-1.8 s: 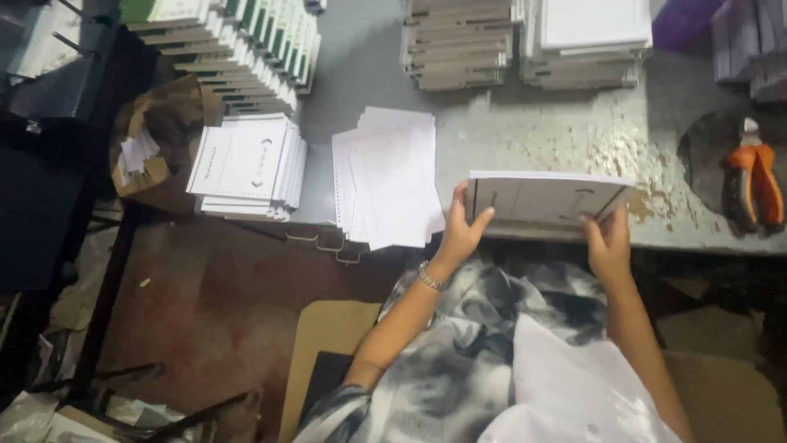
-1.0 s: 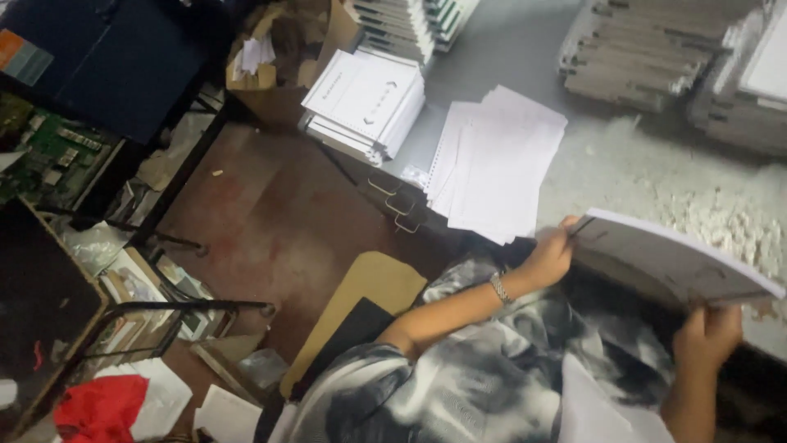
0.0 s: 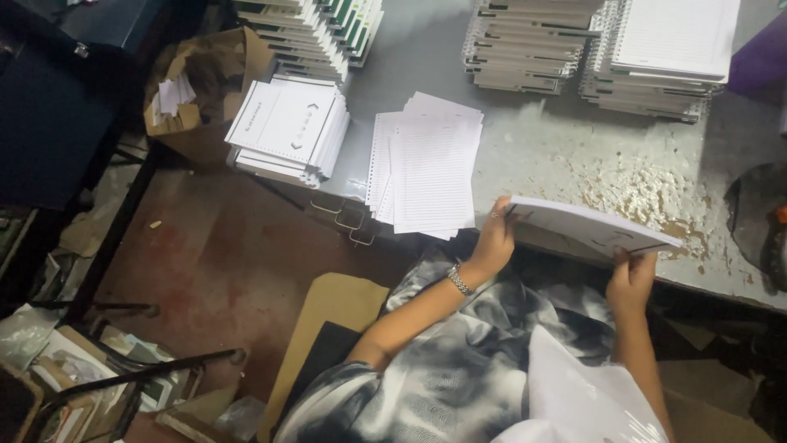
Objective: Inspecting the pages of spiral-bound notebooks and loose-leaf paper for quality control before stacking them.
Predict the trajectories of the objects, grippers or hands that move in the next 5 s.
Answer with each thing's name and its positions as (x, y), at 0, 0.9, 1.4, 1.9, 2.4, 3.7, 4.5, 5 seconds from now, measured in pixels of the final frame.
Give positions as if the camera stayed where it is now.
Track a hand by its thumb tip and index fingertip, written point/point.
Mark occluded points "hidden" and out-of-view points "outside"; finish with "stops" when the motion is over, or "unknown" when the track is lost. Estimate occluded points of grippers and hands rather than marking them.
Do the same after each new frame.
punched page bundle with printed title page: (588, 229) (428, 245) (326, 157) (272, 114) (276, 113) (287, 124) stops
left hand: (514, 215)/(523, 202) (347, 237)/(384, 223) (189, 188)/(259, 185) (215, 167)/(225, 165) (220, 165)/(231, 164) (247, 166)/(253, 167) (418, 239)/(422, 224) (470, 265)/(475, 247)
right hand: (621, 248)/(637, 232) (463, 266)/(451, 243) (330, 148)/(339, 140) (293, 112)/(309, 104) (296, 107)/(309, 103) (386, 110)/(392, 112) outside unknown

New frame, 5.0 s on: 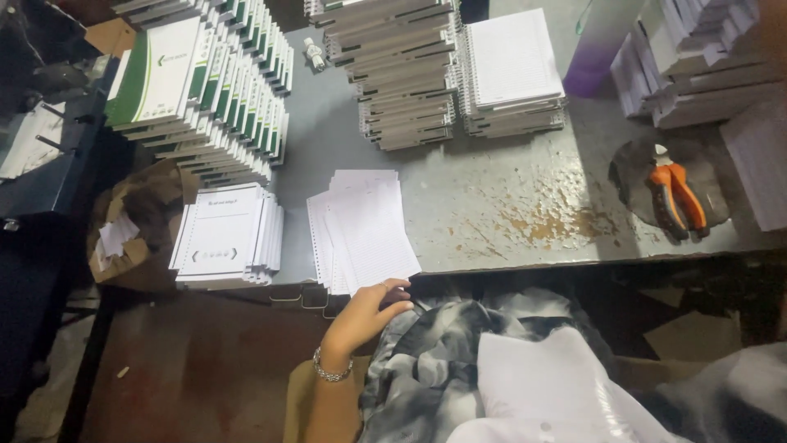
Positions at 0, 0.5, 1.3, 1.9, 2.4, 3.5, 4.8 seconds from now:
punched page bundle with printed title page: hidden (699, 92) (486, 291) (495, 233) (498, 235) (492, 263) (481, 233)
left hand: (410, 302)/(412, 284) (465, 244)/(469, 227) (468, 284)/(458, 276) (460, 242)/(452, 231) (462, 245)/(459, 231) (473, 259)/(450, 249) (474, 216)/(485, 208)

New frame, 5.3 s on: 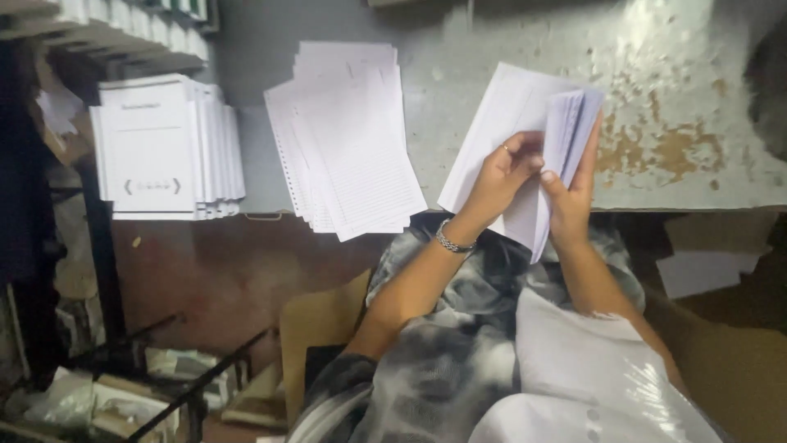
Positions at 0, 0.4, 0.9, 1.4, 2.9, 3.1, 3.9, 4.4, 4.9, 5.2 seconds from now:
punched page bundle with printed title page: (535, 154) (533, 138) (536, 138) stops
left hand: (542, 156)/(544, 132) (542, 165)/(545, 145) (537, 162)/(543, 147) (541, 166)/(544, 148) (538, 159)/(542, 141) (546, 165)/(547, 147) (544, 162)/(547, 147) stops
right hand: (542, 167)/(600, 120) (548, 175)/(602, 146) (548, 175)/(606, 150) stops

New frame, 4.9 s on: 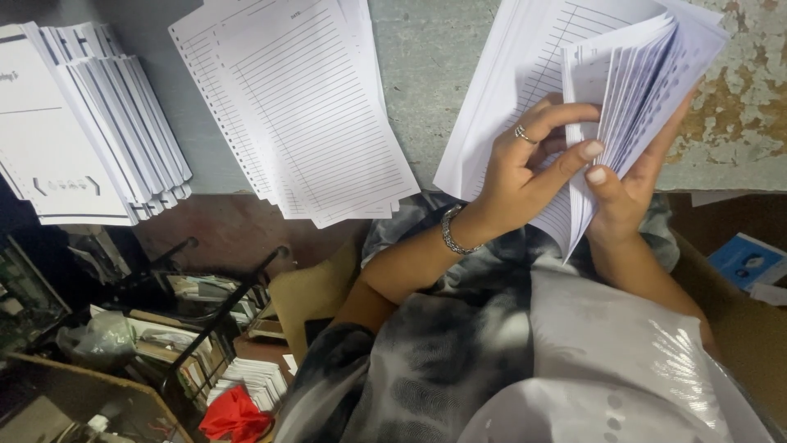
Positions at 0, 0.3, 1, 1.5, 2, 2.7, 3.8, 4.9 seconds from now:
punched page bundle with printed title page: (587, 111) (588, 110) (575, 143) (540, 240) (567, 348) (554, 160) (604, 167) (596, 155)
loose lined punched sheet: hidden hidden hidden (589, 104) (426, 88) (318, 95) stops
left hand: (591, 149)/(594, 114) (590, 147)/(597, 112) (557, 137)/(550, 117) (516, 220)/(423, 153) (407, 287)/(402, 280) (239, 204)/(193, 185) (482, 231)/(447, 173) (459, 185)/(456, 156)
right hand: (594, 165)/(688, 93) (596, 163)/(688, 93) (611, 197)/(693, 127) (587, 234)/(607, 190) (427, 361)/(409, 357) (530, 223)/(515, 200) (684, 185)/(735, 160) (661, 173)/(703, 139)

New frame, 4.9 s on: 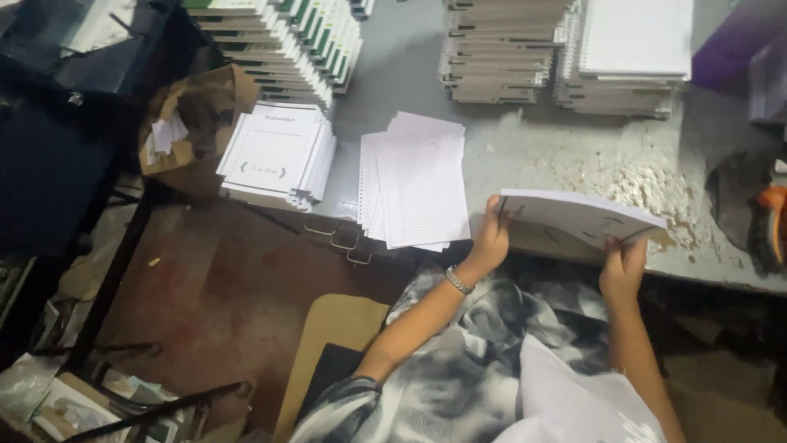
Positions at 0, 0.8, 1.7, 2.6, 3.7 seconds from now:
punched page bundle with printed title page: (578, 219) (588, 225) (344, 181) (230, 150) (231, 151)
left hand: (508, 211)/(510, 194) (505, 213)/(513, 201) (276, 191)/(285, 175) (213, 191)/(210, 185) (212, 187)/(212, 182)
right hand: (612, 236)/(627, 217) (626, 245)/(644, 228) (398, 203)/(408, 196) (265, 158)/(267, 149) (275, 145)/(292, 149)

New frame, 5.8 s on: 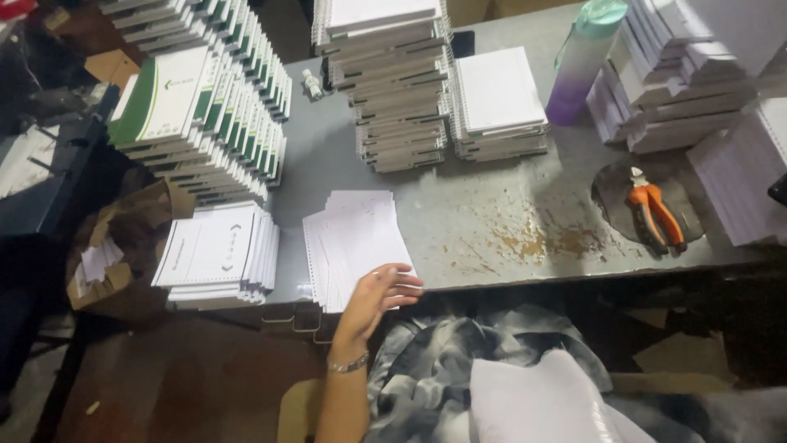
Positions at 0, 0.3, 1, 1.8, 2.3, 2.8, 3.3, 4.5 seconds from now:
bundle of lined punched pages: hidden hidden (473, 293) (495, 262) (482, 240) (487, 269) (483, 272) (477, 242)
left hand: (393, 270)/(410, 268) (427, 259)/(465, 255) (459, 300)/(448, 293) (475, 270)/(456, 237) (470, 259)/(457, 261) (464, 270)/(449, 260) (462, 267)/(446, 252) (468, 237)/(475, 230)

